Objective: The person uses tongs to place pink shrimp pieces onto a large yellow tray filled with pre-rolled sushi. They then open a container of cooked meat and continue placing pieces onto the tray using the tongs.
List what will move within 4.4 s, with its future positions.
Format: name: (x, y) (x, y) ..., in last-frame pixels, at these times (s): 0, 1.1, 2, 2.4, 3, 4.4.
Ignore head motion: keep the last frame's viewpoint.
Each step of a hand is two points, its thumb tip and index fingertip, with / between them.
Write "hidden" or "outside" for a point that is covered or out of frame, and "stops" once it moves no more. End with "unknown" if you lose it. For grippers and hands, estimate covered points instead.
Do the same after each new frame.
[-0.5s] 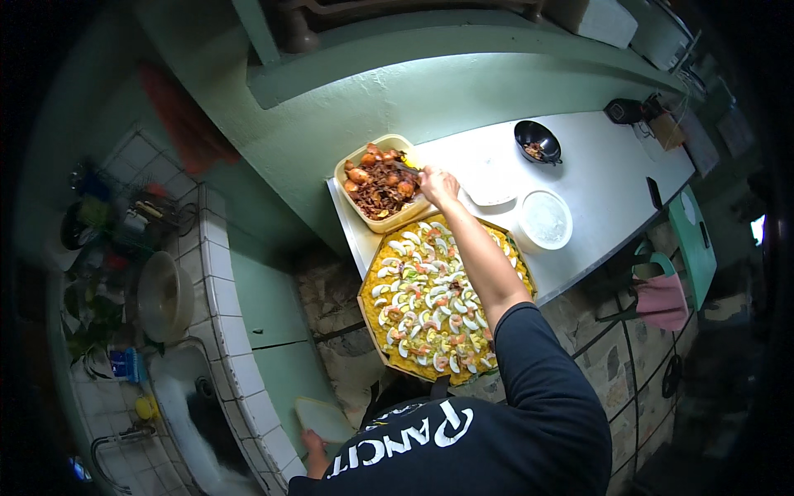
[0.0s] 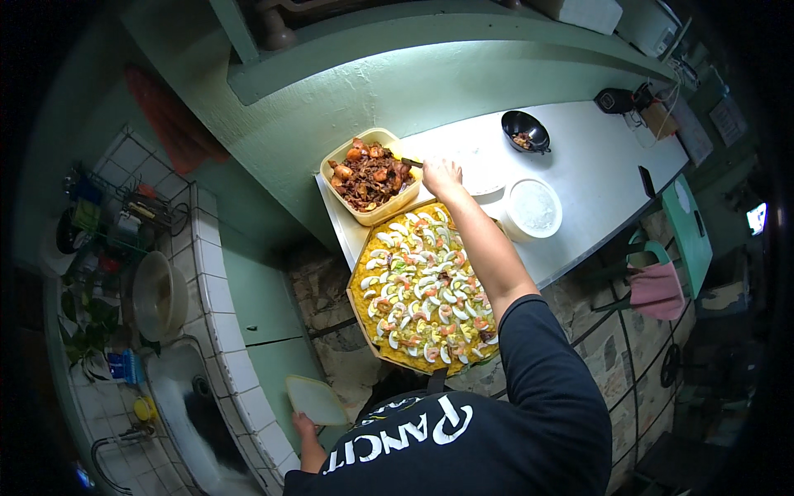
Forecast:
metal tongs: (413, 162) (404, 168) (411, 151) (394, 166) (409, 168) (401, 182)
right hand: (427, 168)/(428, 167) (419, 168)/(424, 169) (427, 157)/(432, 154) (411, 165)/(414, 166) (434, 171)/(436, 171) (420, 183)/(424, 183)

